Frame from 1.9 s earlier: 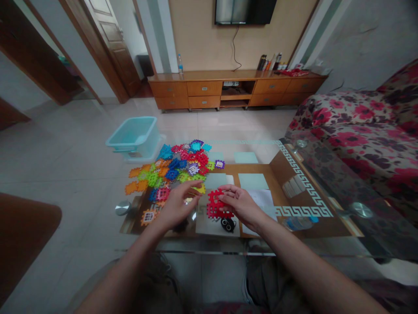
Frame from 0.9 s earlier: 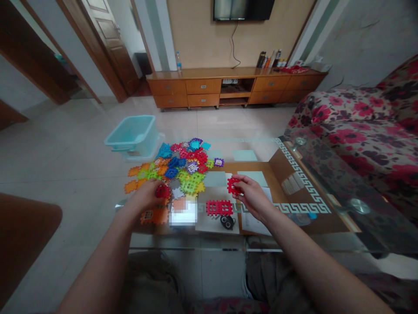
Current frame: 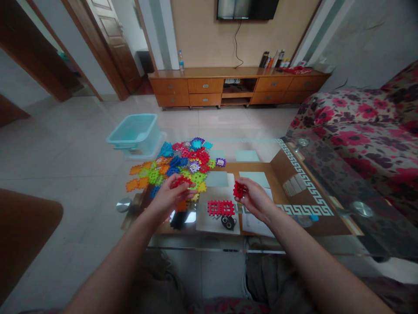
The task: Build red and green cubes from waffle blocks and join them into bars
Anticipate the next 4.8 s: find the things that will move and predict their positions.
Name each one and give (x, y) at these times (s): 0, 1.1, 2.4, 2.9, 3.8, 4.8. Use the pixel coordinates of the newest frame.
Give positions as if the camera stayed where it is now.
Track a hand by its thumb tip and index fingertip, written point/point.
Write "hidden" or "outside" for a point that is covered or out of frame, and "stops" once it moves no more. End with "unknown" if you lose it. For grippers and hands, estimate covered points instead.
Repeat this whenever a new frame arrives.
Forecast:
red waffle block: (214, 208) (214, 208) (213, 207) (207, 197) (195, 186) (210, 204)
red waffle block: (227, 208) (227, 208) (226, 208) (221, 194) (232, 192) (224, 207)
red waffle block: (182, 183) (201, 204) hidden (198, 212) (198, 212) hidden
left hand: (191, 183)/(181, 182) (205, 210)/(208, 196) (212, 223)/(213, 199) (213, 195)/(213, 199) (199, 183)/(199, 186) (217, 201)/(216, 207)
right hand: (236, 180)/(239, 182) (240, 194)/(240, 186) (227, 216)/(226, 203) (220, 196)/(219, 185) (231, 188)/(230, 188) (218, 214)/(213, 196)

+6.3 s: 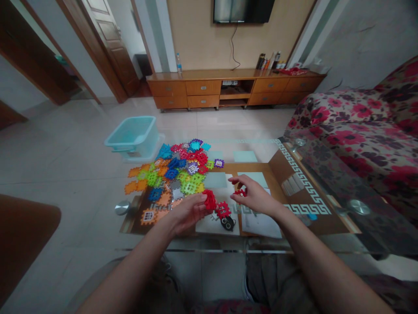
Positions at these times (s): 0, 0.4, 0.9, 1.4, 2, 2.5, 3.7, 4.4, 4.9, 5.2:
red waffle block: (240, 194) (241, 195) (237, 195) (217, 201) (216, 206) stops
red waffle block: (210, 201) (208, 198) (209, 199) (213, 203) (213, 207) stops
left hand: (208, 197)/(212, 196) (207, 194)/(209, 193) (209, 196)/(210, 195) (213, 203)/(217, 199) (213, 205)/(218, 203) (213, 204)/(216, 204) (210, 206)/(218, 205) (211, 205)/(219, 203) (213, 207)/(219, 205) (214, 207)/(221, 206)
right hand: (233, 196)/(229, 183) (243, 204)/(236, 190) (237, 201)/(235, 192) (222, 210)/(213, 193) (219, 216)/(209, 198) (216, 220)/(210, 199) (219, 219)/(211, 202) (218, 218)/(212, 195) (220, 218)/(213, 201) (221, 219)/(213, 202)

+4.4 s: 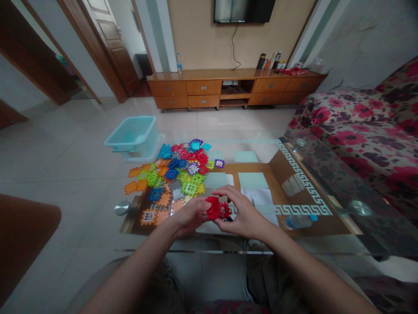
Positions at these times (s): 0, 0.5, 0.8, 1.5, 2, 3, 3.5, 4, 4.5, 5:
red waffle block: (212, 208) (213, 209) (214, 209) (210, 203) (198, 190) (210, 202) (211, 204) (212, 206) (211, 208) (212, 210)
left hand: (212, 206)/(219, 204) (214, 208)/(219, 205) (215, 208)/(221, 206) (211, 201)/(214, 199) (199, 185)/(199, 187) (210, 200)/(215, 200) (212, 203)/(217, 201) (214, 204)/(219, 201) (213, 208)/(219, 205) (215, 208)/(218, 207)
right hand: (219, 218)/(212, 196) (220, 219)/(213, 201) (221, 219)/(214, 203) (220, 214)/(216, 188) (227, 219)/(217, 202) (221, 211)/(213, 193) (220, 214)/(212, 195) (222, 215)/(212, 197) (220, 218)/(210, 199) (219, 219)/(210, 200)

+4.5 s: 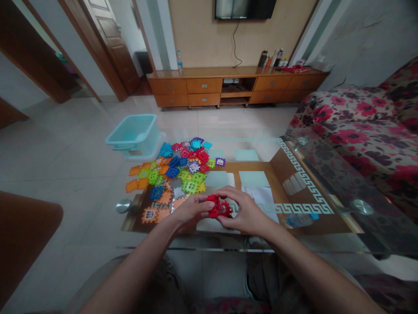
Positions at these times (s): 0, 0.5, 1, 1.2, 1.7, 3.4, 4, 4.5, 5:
red waffle block: (217, 206) (218, 207) (218, 207) (219, 208) (220, 209) hidden (295, 202) stops
red waffle block: (212, 206) (213, 208) (214, 208) (215, 209) (216, 210) hidden (291, 203) stops
left hand: (214, 206)/(220, 203) (216, 206)/(219, 205) (217, 207)/(221, 204) (217, 208)/(222, 205) (217, 210)/(223, 207) (212, 197)/(220, 201) stops

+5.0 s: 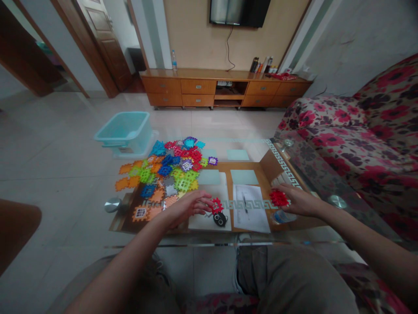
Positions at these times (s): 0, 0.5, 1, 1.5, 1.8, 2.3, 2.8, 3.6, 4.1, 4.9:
red waffle block: (281, 199) (277, 195) (276, 195) (294, 205) (285, 200) (268, 185) (270, 186) (274, 189) stops
red waffle block: (277, 200) (274, 196) (274, 195) (291, 205) (281, 201) (265, 187) (267, 188) (270, 190) stops
red waffle block: (216, 205) (216, 205) (216, 205) (216, 205) (216, 205) (216, 205) (216, 205) (216, 205) (216, 204) (214, 190)
red waffle block: hidden hidden hidden hidden hidden hidden (191, 208) (192, 207) (192, 207) (197, 195)
left hand: (204, 193)/(212, 198) (205, 193)/(211, 198) (205, 193)/(210, 198) (205, 192)/(210, 199) (205, 194)/(210, 199) (204, 192)/(209, 198) (197, 185)/(199, 187) (195, 212)/(193, 200) (191, 214)/(192, 202) (202, 196)/(198, 189)
right hand: (283, 205)/(271, 192) (271, 195)/(272, 190) (272, 196)/(273, 194) (287, 205)/(289, 204) (279, 201)/(281, 200) (264, 188)/(266, 186) (253, 185)/(256, 175) (219, 214)/(213, 196) (219, 211)/(213, 199) (215, 192)/(213, 188)

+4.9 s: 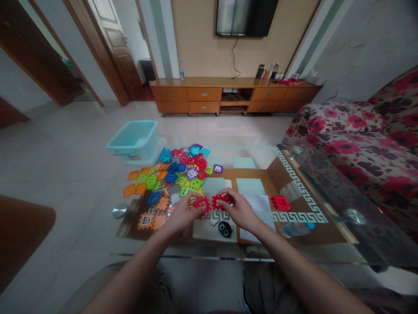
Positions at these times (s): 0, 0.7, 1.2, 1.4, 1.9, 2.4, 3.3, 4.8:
red waffle block: (219, 201) (216, 202) (213, 206) (211, 207) stops
red waffle block: (202, 205) (209, 204) (209, 208) (209, 210) stops
left hand: (207, 207)/(203, 199) (207, 205)/(214, 195) (210, 210)/(214, 197) (209, 210)/(212, 199) (212, 212)/(212, 198) (212, 214)/(210, 199) (212, 213)/(214, 208) (212, 213)/(216, 209)
right hand: (220, 203)/(218, 199) (218, 201)/(219, 194) (215, 205)/(213, 198) (215, 209)/(211, 198) (209, 223)/(208, 198) (209, 225)/(208, 199) (213, 220)/(210, 202) (215, 222)/(212, 201)

